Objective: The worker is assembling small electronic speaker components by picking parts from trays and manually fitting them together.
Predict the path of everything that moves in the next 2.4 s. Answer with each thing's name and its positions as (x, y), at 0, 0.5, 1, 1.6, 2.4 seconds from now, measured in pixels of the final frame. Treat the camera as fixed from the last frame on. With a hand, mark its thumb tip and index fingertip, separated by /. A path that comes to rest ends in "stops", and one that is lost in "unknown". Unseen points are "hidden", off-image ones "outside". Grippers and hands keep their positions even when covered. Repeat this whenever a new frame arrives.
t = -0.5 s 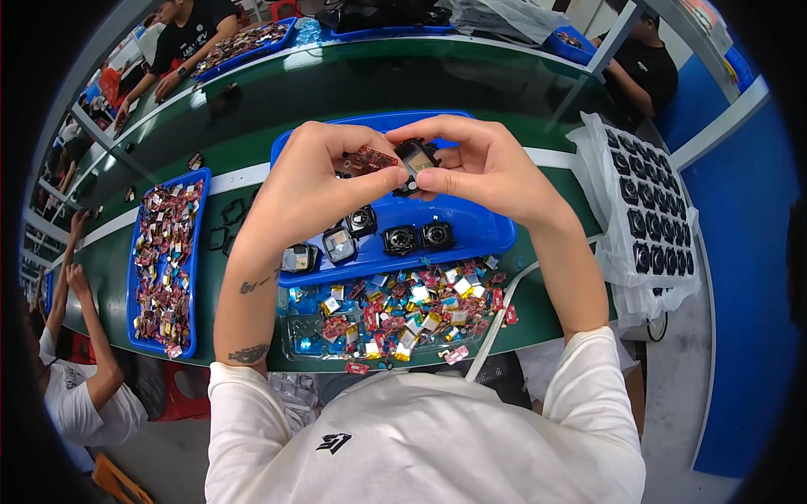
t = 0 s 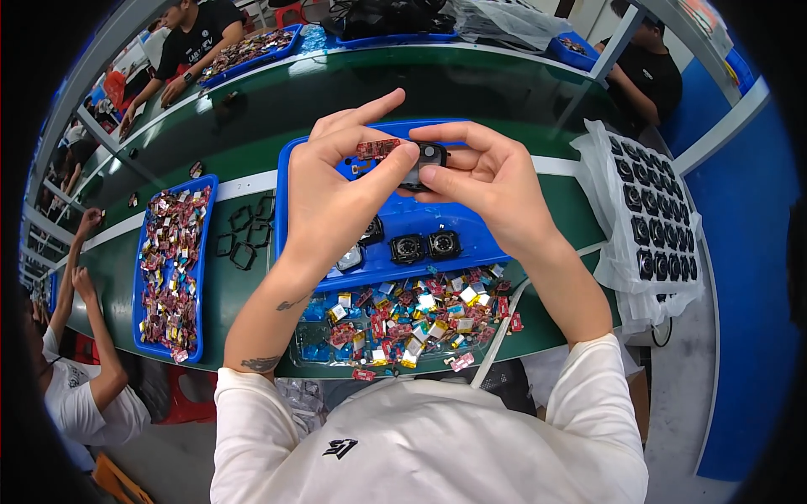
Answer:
black square plastic housing: (425, 165) (428, 169) (443, 153) (454, 155) (519, 137)
red circuit board with battery: (377, 150) (380, 155) (408, 147) (440, 151) (522, 139)
left hand: (408, 154)/(406, 151) (412, 159)/(410, 155) (414, 155)/(410, 146) (432, 160)/(401, 161) (366, 104)/(379, 127)
right hand: (426, 167)/(415, 137) (436, 158)/(422, 135) (459, 141)/(454, 124) (452, 158)/(464, 141) (518, 124)/(519, 128)

